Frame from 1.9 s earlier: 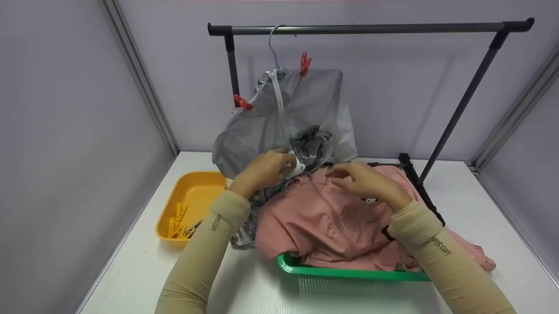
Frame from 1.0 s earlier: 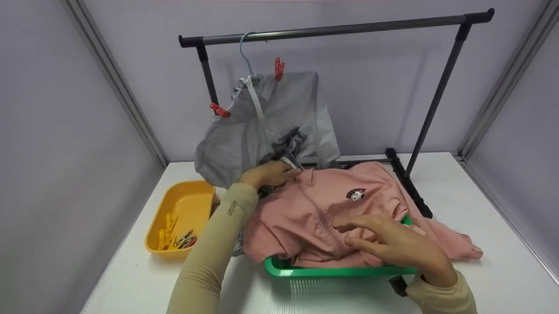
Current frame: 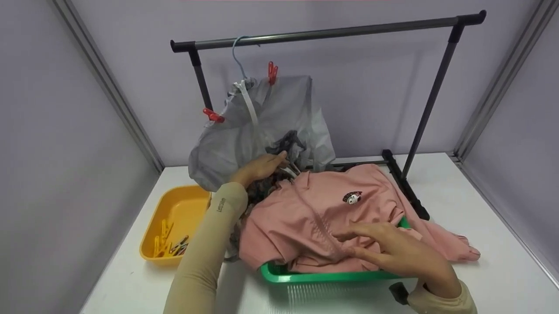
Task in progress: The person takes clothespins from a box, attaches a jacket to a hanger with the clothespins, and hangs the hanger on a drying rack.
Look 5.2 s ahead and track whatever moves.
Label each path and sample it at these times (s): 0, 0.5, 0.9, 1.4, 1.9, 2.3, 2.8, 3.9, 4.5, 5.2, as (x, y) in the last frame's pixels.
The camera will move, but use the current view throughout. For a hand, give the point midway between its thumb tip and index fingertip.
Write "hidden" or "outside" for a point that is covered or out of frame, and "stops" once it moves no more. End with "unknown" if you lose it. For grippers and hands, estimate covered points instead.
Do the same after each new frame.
left hand: (286, 159) (294, 151) (298, 151) (296, 155) (300, 153) (299, 153) (298, 163) (256, 201) (253, 218) (249, 223)
right hand: (341, 244) (340, 251) (339, 250) (338, 249) (335, 250) (335, 251) (336, 248) (360, 189) (353, 184) (350, 171)

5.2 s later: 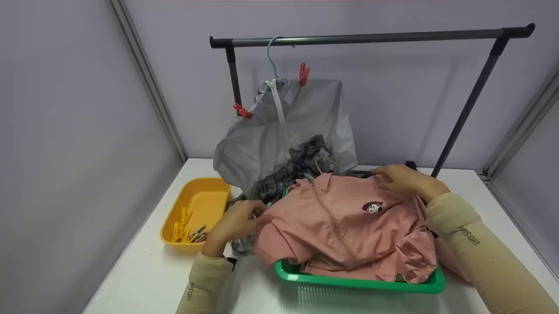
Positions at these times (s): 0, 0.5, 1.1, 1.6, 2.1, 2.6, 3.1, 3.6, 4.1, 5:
pink zip jacket: (343, 227) (343, 227) (343, 227) (342, 226) (342, 223) (344, 222) (345, 219) (347, 218) stops
pink hanger: (321, 173) (320, 172) (320, 172) (320, 171) (321, 167) (323, 163) (328, 157) (334, 152) (337, 150) (346, 147)
left hand: (267, 219) (266, 219) (267, 216) (267, 216) (266, 216) (267, 214) (268, 210) (270, 206) (272, 202) (271, 198)
right hand: (372, 179) (371, 186) (372, 191) (373, 188) (372, 184) (377, 182) (384, 178) (391, 176) (399, 176) (415, 179)

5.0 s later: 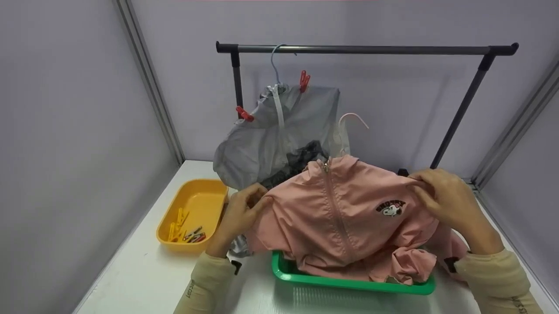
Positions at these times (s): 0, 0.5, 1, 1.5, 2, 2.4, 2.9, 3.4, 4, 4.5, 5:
pink zip jacket: (347, 218) (347, 221) (347, 223) (350, 226) (351, 229) (353, 230) (348, 228) (348, 227) (351, 236) (342, 236) (339, 234)
pink hanger: (343, 152) (349, 154) (353, 158) (360, 163) (366, 168) (365, 169) (355, 173) (356, 171) (366, 193) (361, 192) (355, 186)
left hand: (269, 199) (269, 199) (270, 198) (271, 199) (273, 199) (280, 202) (285, 209) (279, 201) (284, 208) (280, 207) (277, 207)
right hand: (409, 184) (418, 191) (426, 200) (433, 209) (437, 219) (435, 216) (427, 212) (433, 223) (417, 216) (400, 228) (399, 222)

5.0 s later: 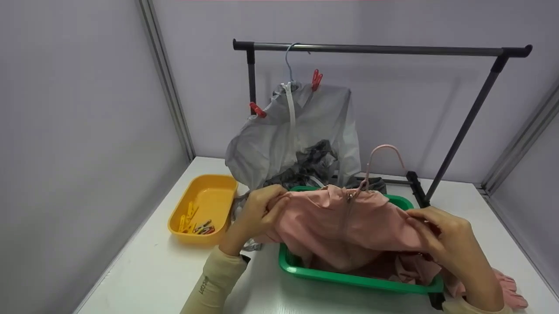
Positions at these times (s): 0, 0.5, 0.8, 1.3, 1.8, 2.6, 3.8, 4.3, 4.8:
left hand: (287, 200) (283, 199) (272, 195) (246, 181) (233, 172) (219, 166) (208, 169) (207, 175) (202, 189)

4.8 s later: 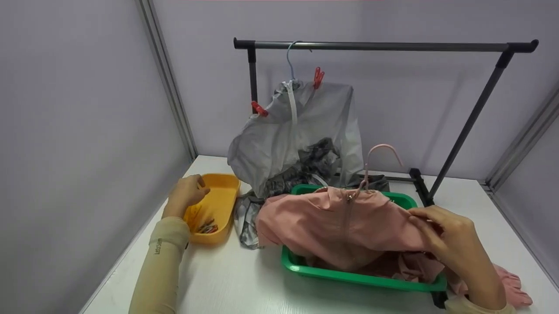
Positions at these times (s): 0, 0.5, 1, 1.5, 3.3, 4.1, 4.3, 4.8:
yellow clothespin: (196, 210) hidden hidden hidden hidden (210, 189) (211, 188) (215, 186)
left hand: (204, 188) (199, 199) (199, 204) (201, 207) unknown

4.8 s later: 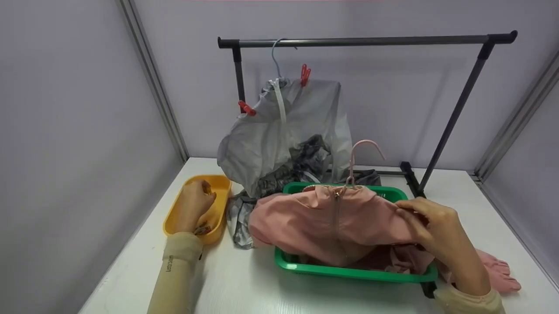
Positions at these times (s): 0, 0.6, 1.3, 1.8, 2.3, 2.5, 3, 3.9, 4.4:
yellow clothespin: (206, 188) (215, 190) (228, 184) (241, 180) (253, 183) (261, 185) (273, 190) (286, 197) (290, 197)
left hand: (209, 192) (218, 189) (229, 182) (238, 179) (249, 181) (255, 184) (267, 191) (280, 196) (282, 195)

